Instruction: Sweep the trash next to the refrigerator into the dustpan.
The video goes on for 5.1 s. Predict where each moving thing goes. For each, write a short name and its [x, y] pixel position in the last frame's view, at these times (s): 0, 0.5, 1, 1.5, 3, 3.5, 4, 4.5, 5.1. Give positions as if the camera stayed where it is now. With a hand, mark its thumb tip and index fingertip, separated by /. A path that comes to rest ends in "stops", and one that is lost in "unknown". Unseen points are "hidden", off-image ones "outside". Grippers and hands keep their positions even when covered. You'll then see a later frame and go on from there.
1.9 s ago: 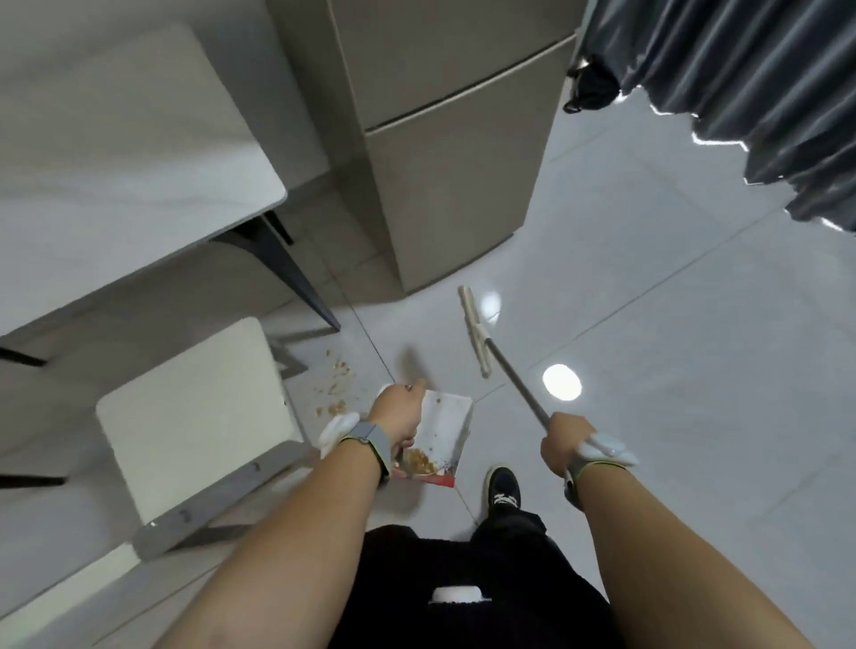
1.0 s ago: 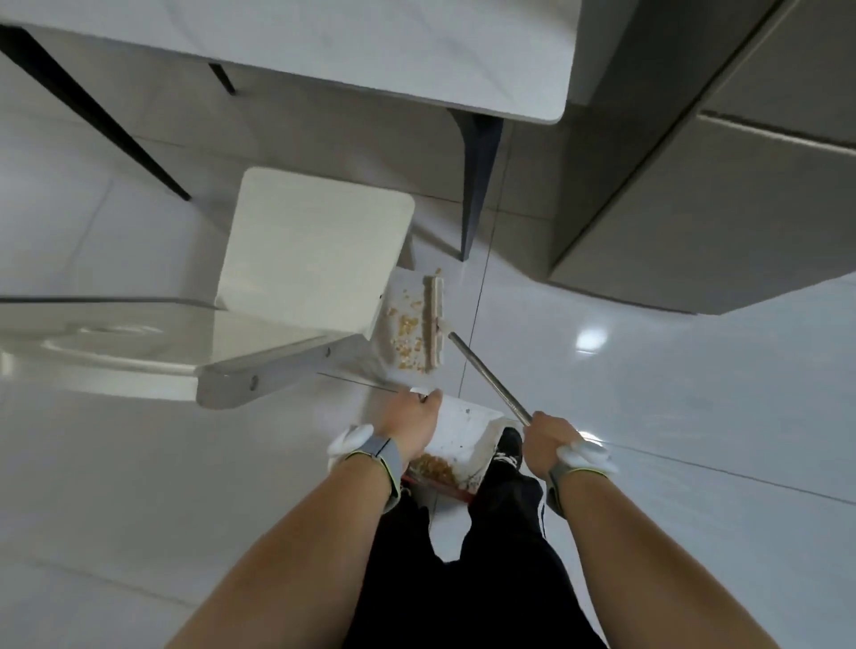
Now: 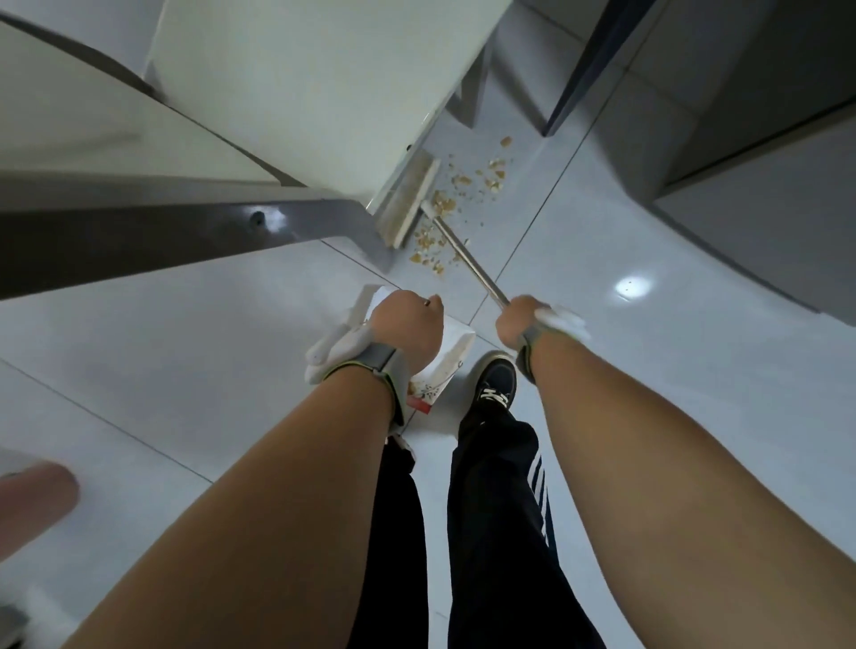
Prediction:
white broom with metal handle: [468, 258] [467, 288] [540, 259] [497, 232] [546, 312] [538, 350] [565, 333] [500, 382] [531, 378]
white and red long-handled dustpan: [444, 359] [428, 372] [451, 364] [477, 332] [457, 373] [436, 390] [448, 375] [454, 380] [402, 410]
pile of yellow crumbs: [451, 210] [454, 226] [468, 244] [495, 196] [482, 282] [473, 302] [493, 295] [433, 389] [370, 428]
left hand: [427, 296]/[420, 327] [413, 322]/[399, 356] [430, 312]/[416, 347] [451, 289]/[444, 320] [425, 318]/[417, 359] [422, 307]/[407, 353] [440, 305]/[418, 330] [445, 297]/[426, 320] [360, 358]/[356, 340]
right hand: [511, 318]/[514, 319] [520, 342]/[517, 344] [591, 325]/[596, 336] [529, 282]/[532, 285] [592, 377]/[581, 381] [591, 429]/[579, 425] [589, 403]/[588, 400] [536, 432]/[533, 420] [555, 441]/[553, 434]

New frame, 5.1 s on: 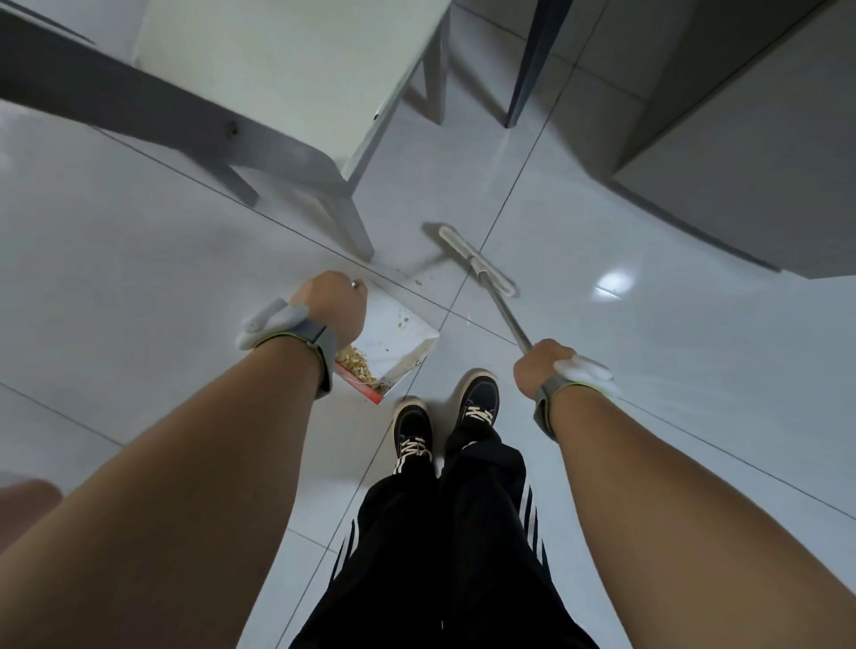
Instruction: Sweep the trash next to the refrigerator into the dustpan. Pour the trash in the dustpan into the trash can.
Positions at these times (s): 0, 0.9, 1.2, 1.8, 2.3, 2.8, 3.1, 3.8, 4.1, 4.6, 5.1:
white broom with metal handle: [506, 314] [448, 353] [407, 395] [641, 415] outside outside outside outside outside outside outside
white and red long-handled dustpan: [384, 343] [338, 369] [333, 383] [484, 357] outside outside outside outside outside outside outside
pile of yellow crumbs: [354, 364] [308, 395] [309, 401] [440, 380] [827, 324] outside hidden hidden hidden outside outside
left hand: [340, 289]/[336, 280] [303, 317]/[306, 341] [304, 334]/[301, 320] [477, 242]/[450, 289] outside outside outside outside outside unknown
right hand: [533, 369]/[532, 368] [464, 409]/[476, 407] [452, 450]/[449, 454] [692, 382]/[664, 362] outside outside outside outside outside outside outside

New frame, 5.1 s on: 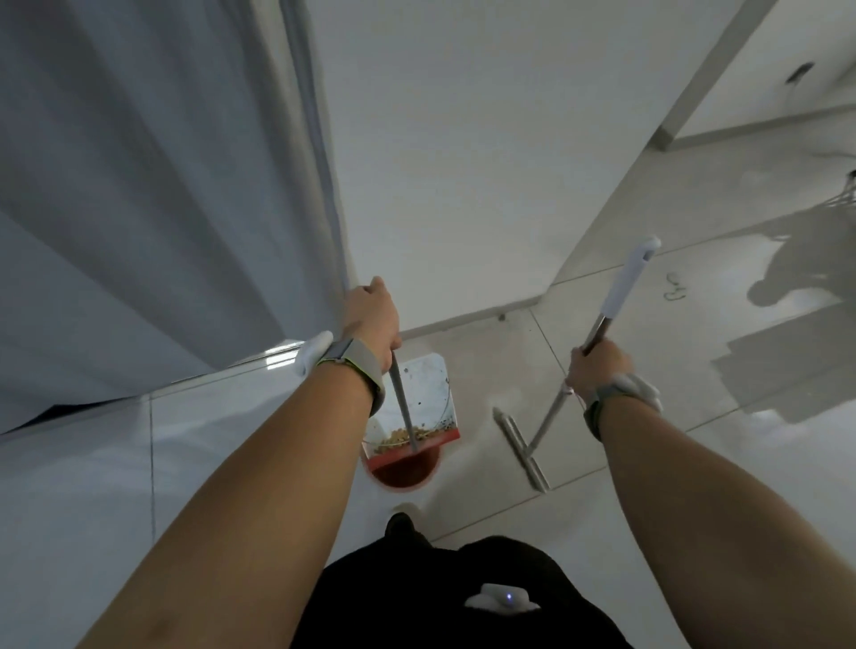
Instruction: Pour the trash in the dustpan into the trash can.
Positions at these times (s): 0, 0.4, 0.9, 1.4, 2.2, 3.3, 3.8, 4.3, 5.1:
white broom with metal handle: [591, 343] [563, 304] [536, 268] [534, 251] stops
white and red long-handled dustpan: [413, 408] [467, 328] [502, 259] [509, 261] [485, 423] [438, 460] [416, 471] [409, 477] [421, 477]
pile of yellow crumbs: [404, 436] [459, 352] [511, 273] [519, 276] [511, 427] [463, 474] [444, 484] [431, 505] hidden
left hand: [375, 287]/[384, 303] [429, 236]/[439, 248] [433, 212]/[447, 223] [444, 214]/[459, 225] [376, 520]/[418, 534] outside/[450, 642] outside/[469, 645] outside outside
right hand: [577, 347]/[582, 355] [570, 262]/[576, 273] [548, 219]/[549, 223] [537, 234]/[537, 241] [459, 526]/[470, 516] [481, 565]/[493, 550] [482, 556]/[486, 546] [479, 566]/[484, 561] [502, 579]/[507, 580]

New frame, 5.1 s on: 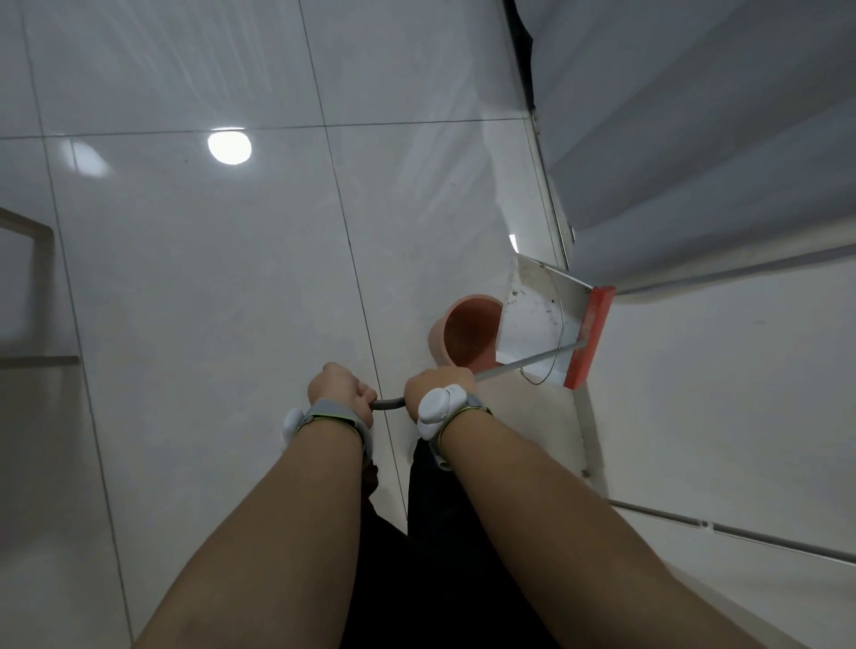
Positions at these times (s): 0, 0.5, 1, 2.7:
white and red long-handled dustpan: [548, 324] [596, 375] [714, 491] [684, 466]
left hand: [345, 381]/[343, 382] [418, 325]/[429, 340] [748, 427]/[742, 442] [721, 448]/[693, 454]
right hand: [426, 405]/[425, 409] [478, 391]/[482, 402] [632, 458]/[620, 464] [673, 445]/[665, 437]

